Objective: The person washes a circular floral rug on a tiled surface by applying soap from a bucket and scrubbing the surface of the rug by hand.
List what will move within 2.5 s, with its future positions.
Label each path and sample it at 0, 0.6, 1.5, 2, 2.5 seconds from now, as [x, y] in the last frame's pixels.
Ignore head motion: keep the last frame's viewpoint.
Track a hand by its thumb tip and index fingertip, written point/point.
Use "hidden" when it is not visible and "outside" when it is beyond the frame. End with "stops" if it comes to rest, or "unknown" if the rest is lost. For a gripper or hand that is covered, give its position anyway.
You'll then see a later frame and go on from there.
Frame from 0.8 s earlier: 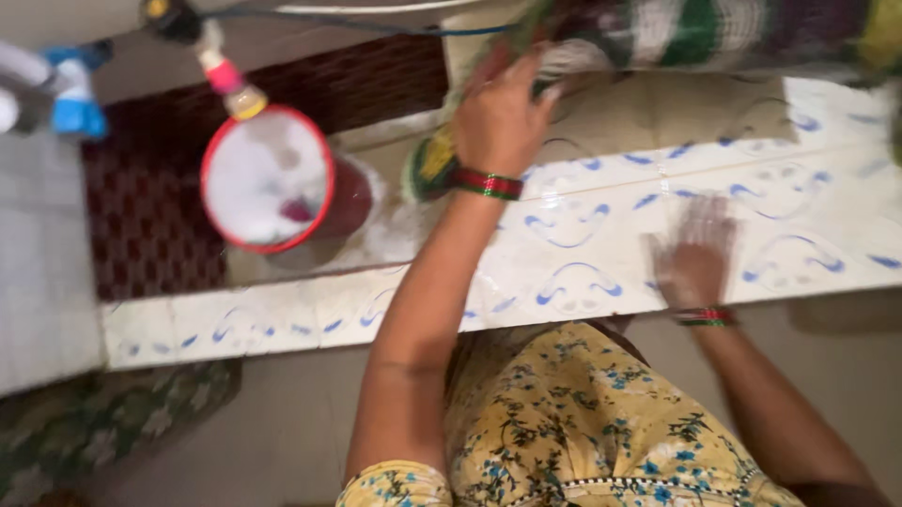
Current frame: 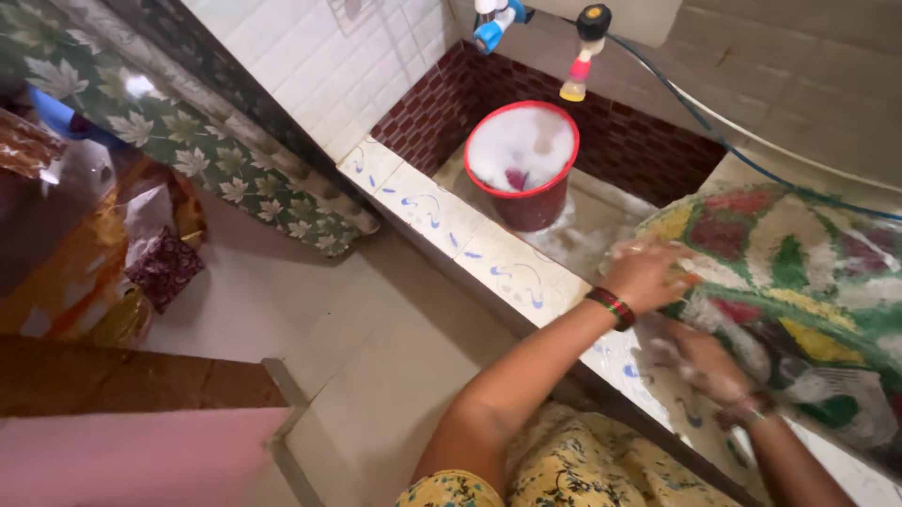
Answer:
circular green floral rug: [796, 303] [792, 286] [866, 274] outside [852, 280]
left hand: [694, 286]/[689, 255] [627, 278]/[610, 247] [646, 216]/[650, 192] [746, 20]/outside [723, 239]/[734, 207]
right hand: [638, 273]/[640, 250] [821, 328]/[847, 297] outside outside outside

